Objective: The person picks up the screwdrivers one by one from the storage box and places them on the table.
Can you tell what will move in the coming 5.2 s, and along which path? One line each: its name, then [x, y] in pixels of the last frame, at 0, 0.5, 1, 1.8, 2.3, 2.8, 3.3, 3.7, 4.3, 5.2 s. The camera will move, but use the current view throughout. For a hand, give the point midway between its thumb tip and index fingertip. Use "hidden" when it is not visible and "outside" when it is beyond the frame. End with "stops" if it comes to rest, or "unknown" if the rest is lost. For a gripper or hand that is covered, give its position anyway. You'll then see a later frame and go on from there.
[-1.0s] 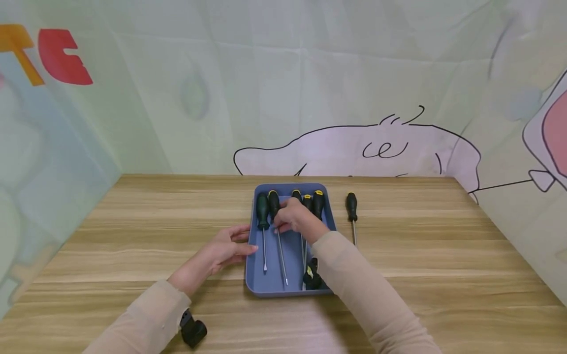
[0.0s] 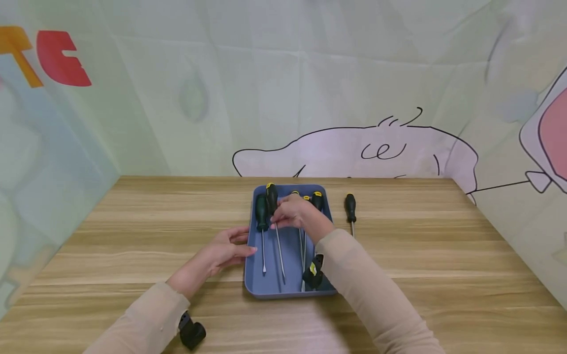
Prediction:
black and yellow screwdriver: [276, 227] [278, 224] [280, 220] [291, 214] [300, 210] [308, 210] [316, 210] [327, 211] [341, 213] [358, 214]
right hand: [263, 210] [264, 206] [266, 202] [278, 196] [286, 194] [294, 192] [302, 191] [312, 191] [326, 192] [341, 195]

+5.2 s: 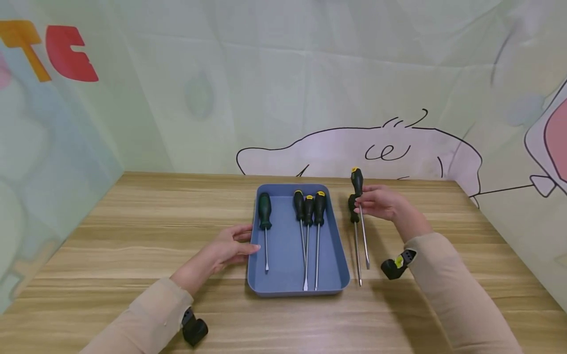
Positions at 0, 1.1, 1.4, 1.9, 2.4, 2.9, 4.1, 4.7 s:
black and yellow screwdriver: [361, 214] [373, 220] [374, 223] [376, 228] stops
right hand: [345, 195] [355, 203] [361, 205] [359, 212] [359, 214] [358, 215] [361, 215] [364, 209]

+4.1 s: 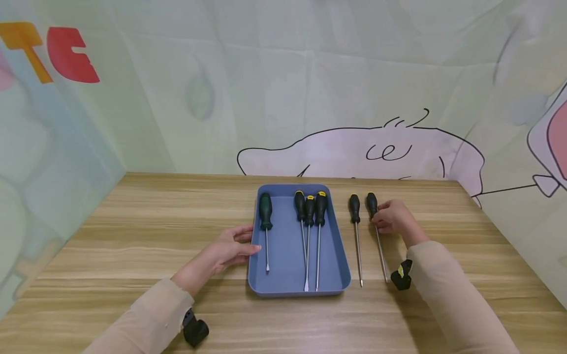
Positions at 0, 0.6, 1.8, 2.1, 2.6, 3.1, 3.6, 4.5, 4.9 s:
right hand: [363, 215] [365, 209] [345, 195] [337, 193] [327, 193] [316, 193] [305, 196] [288, 200] [283, 202]

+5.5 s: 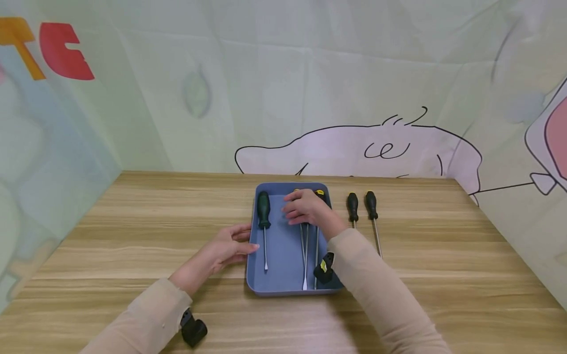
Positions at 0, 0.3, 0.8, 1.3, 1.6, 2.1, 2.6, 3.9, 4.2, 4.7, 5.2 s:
green-handled flathead screwdriver: [264, 228] [264, 228] [264, 228] [264, 228] [264, 228] [264, 228] [265, 228] [266, 226] [266, 225] [267, 220] [271, 217]
right hand: [272, 204] [268, 206] [261, 210] [257, 211] [257, 211] [254, 211] [255, 211] [254, 209] [255, 206] [255, 202] [259, 198]

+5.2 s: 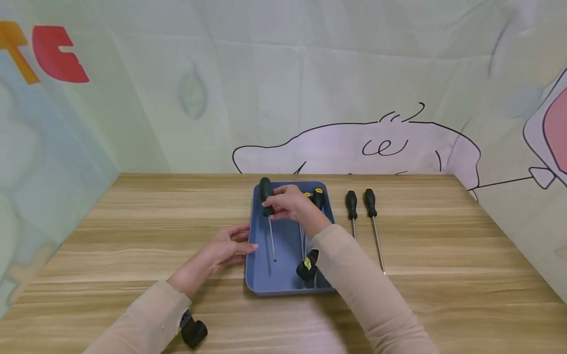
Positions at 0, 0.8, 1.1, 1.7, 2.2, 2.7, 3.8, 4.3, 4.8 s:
green-handled flathead screwdriver: [269, 216] [279, 211] [282, 210] [292, 206] [300, 205] [307, 204] [327, 203] [337, 205] [346, 208]
right hand: [257, 198] [266, 193] [269, 191] [280, 188] [287, 187] [294, 186] [314, 186] [324, 187] [331, 190]

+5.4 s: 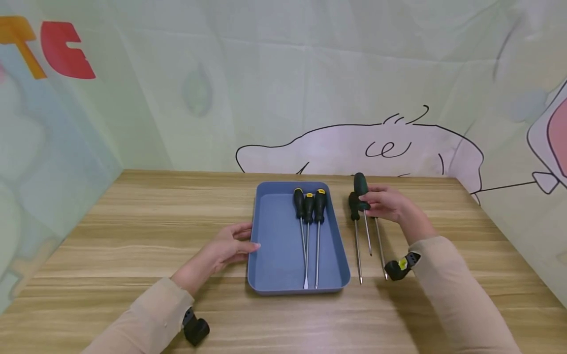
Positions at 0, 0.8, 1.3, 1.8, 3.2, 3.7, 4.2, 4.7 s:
green-handled flathead screwdriver: [364, 211] [379, 217] [386, 220] [388, 225] stops
right hand: [348, 194] [361, 200] [370, 205] [372, 211] [379, 209] [371, 198] [356, 198] [342, 206]

